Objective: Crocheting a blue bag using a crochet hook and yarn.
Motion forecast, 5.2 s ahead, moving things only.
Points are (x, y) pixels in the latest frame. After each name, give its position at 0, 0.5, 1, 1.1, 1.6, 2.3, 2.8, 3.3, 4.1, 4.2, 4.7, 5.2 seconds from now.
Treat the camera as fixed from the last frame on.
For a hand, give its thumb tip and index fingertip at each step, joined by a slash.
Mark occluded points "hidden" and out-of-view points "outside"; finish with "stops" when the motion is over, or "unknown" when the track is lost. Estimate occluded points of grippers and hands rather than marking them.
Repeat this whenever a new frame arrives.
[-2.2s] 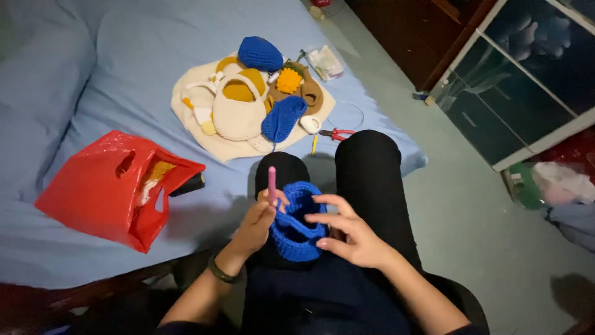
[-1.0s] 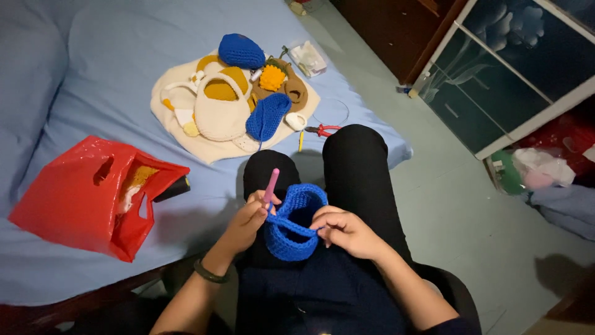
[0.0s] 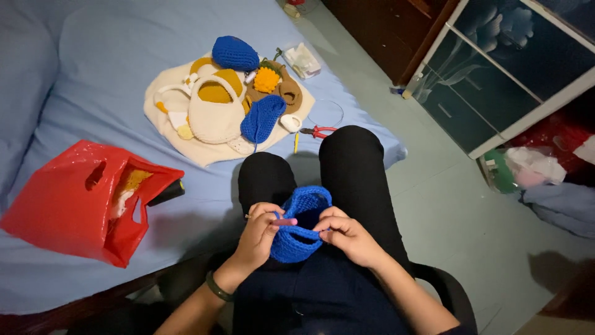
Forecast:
blue crocheted bag: (300, 224) (304, 227) (307, 227) (308, 226) (319, 223) (311, 225) (311, 214) (314, 212) (318, 212) stops
pink-handled crochet hook: (281, 222) (288, 230) (297, 230) (300, 229) (324, 208) (324, 207) (326, 196) (322, 192) (319, 195) (318, 195) (318, 196) (321, 192)
left hand: (275, 226)/(275, 229) (281, 231)/(283, 232) (288, 227)/(295, 229) (290, 228)/(297, 228) (307, 219)/(306, 221) (301, 226)/(303, 231) (307, 219)/(308, 227) (315, 218)/(318, 223) (315, 217)/(323, 221) (315, 217)/(323, 222) (317, 217)/(323, 222) (318, 213)/(325, 215)
right hand: (321, 236)/(314, 234) (321, 239)/(313, 239) (324, 239)/(317, 236) (323, 239)/(321, 239) (334, 230)/(327, 237) (328, 234)/(323, 237) (331, 223)/(323, 222) (335, 222)/(332, 221) (330, 225)/(333, 222) (330, 223)/(334, 220) (328, 225)/(332, 215) (332, 208)/(343, 174)

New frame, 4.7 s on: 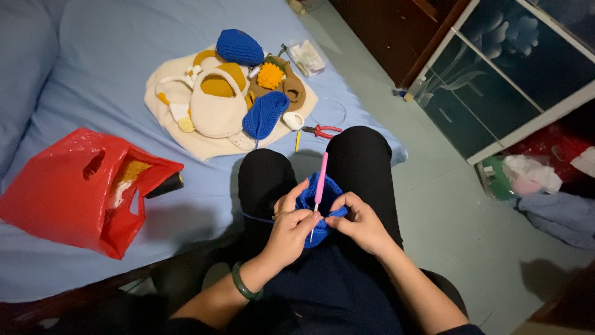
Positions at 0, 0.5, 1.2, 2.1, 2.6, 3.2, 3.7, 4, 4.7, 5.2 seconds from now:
blue crocheted bag: (319, 210) (319, 211) (320, 212) (308, 213) (308, 212) (313, 216) (312, 217) (313, 217) (308, 212) (303, 214)
pink-handled crochet hook: (319, 194) (322, 190) (350, 214) (341, 202) (340, 202) (345, 209) (350, 221) (354, 223) (348, 228) (323, 235)
left hand: (317, 215)/(323, 220) (318, 211)/(325, 213) (315, 239)/(318, 217) (311, 221)/(306, 204) (311, 222)/(306, 205) (312, 224)/(308, 214) (316, 223)/(312, 215) (317, 222)/(311, 216) (309, 215)/(307, 214) (306, 222)/(300, 233)
right hand: (327, 223)/(332, 213) (332, 206)/(345, 173) (349, 222)/(331, 204) (340, 206)/(320, 192) (338, 205)/(319, 192) (342, 210)/(322, 200) (362, 225)/(330, 219) (365, 228)/(334, 226) (349, 237)/(324, 215) (324, 233)/(322, 241)

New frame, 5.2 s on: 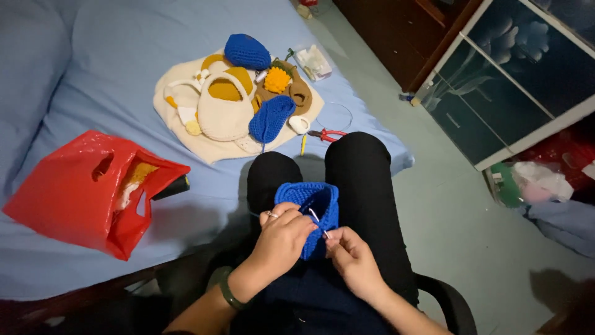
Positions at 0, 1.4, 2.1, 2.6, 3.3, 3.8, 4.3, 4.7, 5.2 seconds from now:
blue crocheted bag: (310, 218) (322, 221) (321, 224) (323, 234) (325, 230) stops
pink-handled crochet hook: (329, 239) (371, 222) (367, 227) (356, 230) (354, 218) (356, 221) (358, 224) (354, 221) (363, 233)
left hand: (313, 226)/(306, 237) (330, 235)/(324, 226) (321, 231)/(318, 227) (330, 239)/(327, 233) (331, 238)/(330, 225) (332, 235)/(327, 227) (335, 235)/(330, 227) (334, 234)/(330, 226) (336, 231)/(334, 211)
right hand: (330, 237)/(328, 246) (370, 225)/(366, 221) (355, 226)/(364, 238) (342, 236)/(327, 217) (340, 227)/(338, 227) (340, 227)/(338, 231) (340, 232)/(339, 228) (341, 229)/(338, 222) (350, 231)/(338, 227)

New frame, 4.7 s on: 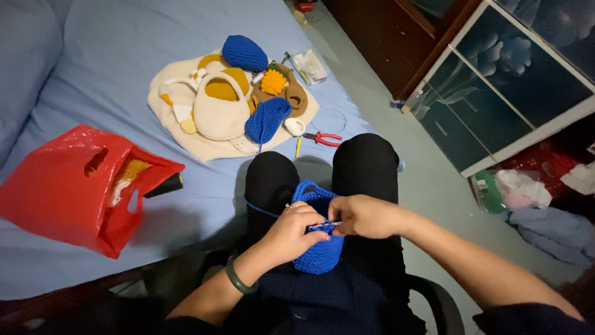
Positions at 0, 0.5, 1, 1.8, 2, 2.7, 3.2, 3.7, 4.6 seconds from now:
blue crocheted bag: (318, 230) (322, 228) (324, 224) (329, 236) (330, 236) (332, 235) (309, 233) (302, 231) (306, 228)
pink-handled crochet hook: (348, 221) (356, 233) (348, 231) (380, 229) (386, 231) (389, 234) (373, 249) (345, 229) (369, 230)
left hand: (327, 234)/(323, 226) (330, 231)/(328, 212) (329, 229)/(328, 205) (352, 246)/(336, 235) (345, 244)/(342, 233) (337, 248)/(332, 243) (338, 242)/(322, 239) (295, 229)/(305, 220) (314, 233)/(312, 226)
right hand: (335, 229)/(331, 222) (344, 231)/(331, 227) (343, 229)/(347, 211) (374, 230)/(364, 228) (376, 232)/(367, 229) (379, 242)/(367, 231) (366, 243)/(363, 257) (339, 231)/(312, 216) (362, 244)/(330, 227)

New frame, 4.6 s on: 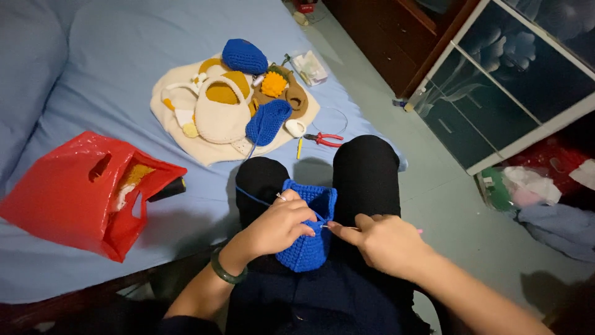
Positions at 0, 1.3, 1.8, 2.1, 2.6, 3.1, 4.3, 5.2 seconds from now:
blue crocheted bag: (307, 228) (315, 232) (318, 235) (321, 235) (318, 230) (319, 220) (309, 228) (302, 229)
pink-handled crochet hook: (370, 230) (376, 228) (369, 243) (367, 248) (358, 244) (342, 225) (375, 221) (365, 236)
left hand: (315, 233)/(313, 226) (328, 246)/(322, 237) (325, 260)/(315, 253) (321, 264)/(313, 254) (317, 243)/(308, 242) (308, 220)/(320, 197) (336, 233)/(333, 221) (330, 238)/(317, 226)
right hand: (363, 243)/(331, 227) (365, 242)/(335, 230) (365, 248)/(334, 246) (370, 252)/(333, 253) (348, 242)/(325, 232) (336, 223)/(328, 209) (368, 223)/(358, 219) (362, 238)/(346, 225)

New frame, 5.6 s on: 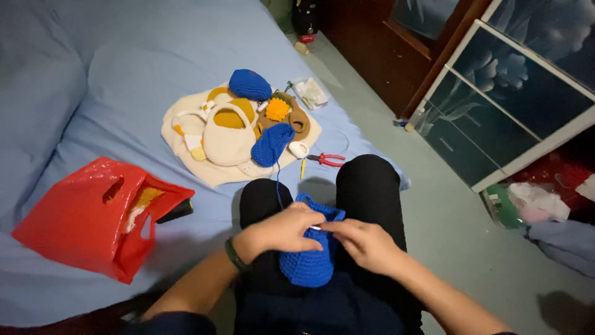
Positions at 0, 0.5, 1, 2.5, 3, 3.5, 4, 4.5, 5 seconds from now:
blue crocheted bag: (310, 244) (316, 245) (317, 243) (326, 251) (331, 252) (321, 245) (329, 237) stops
pink-handled crochet hook: (349, 235) (361, 237) (374, 248) (379, 260) (378, 268) (355, 252) (349, 246) (355, 251) (350, 254)
left hand: (322, 249)/(318, 234) (321, 245)/(320, 237) (321, 244)/(321, 241) (325, 256)/(326, 262) (318, 262)/(326, 274) (316, 244)/(324, 225) (329, 243)/(332, 217) (330, 251)/(334, 220) (341, 254)/(342, 230)
right hand: (338, 238)/(323, 227) (364, 238)/(338, 237) (363, 258)/(338, 241) (375, 265)/(345, 257) (387, 274)/(349, 272) (351, 257)/(327, 239) (345, 241)/(335, 227) (346, 247)/(334, 233) (346, 252)/(350, 235)

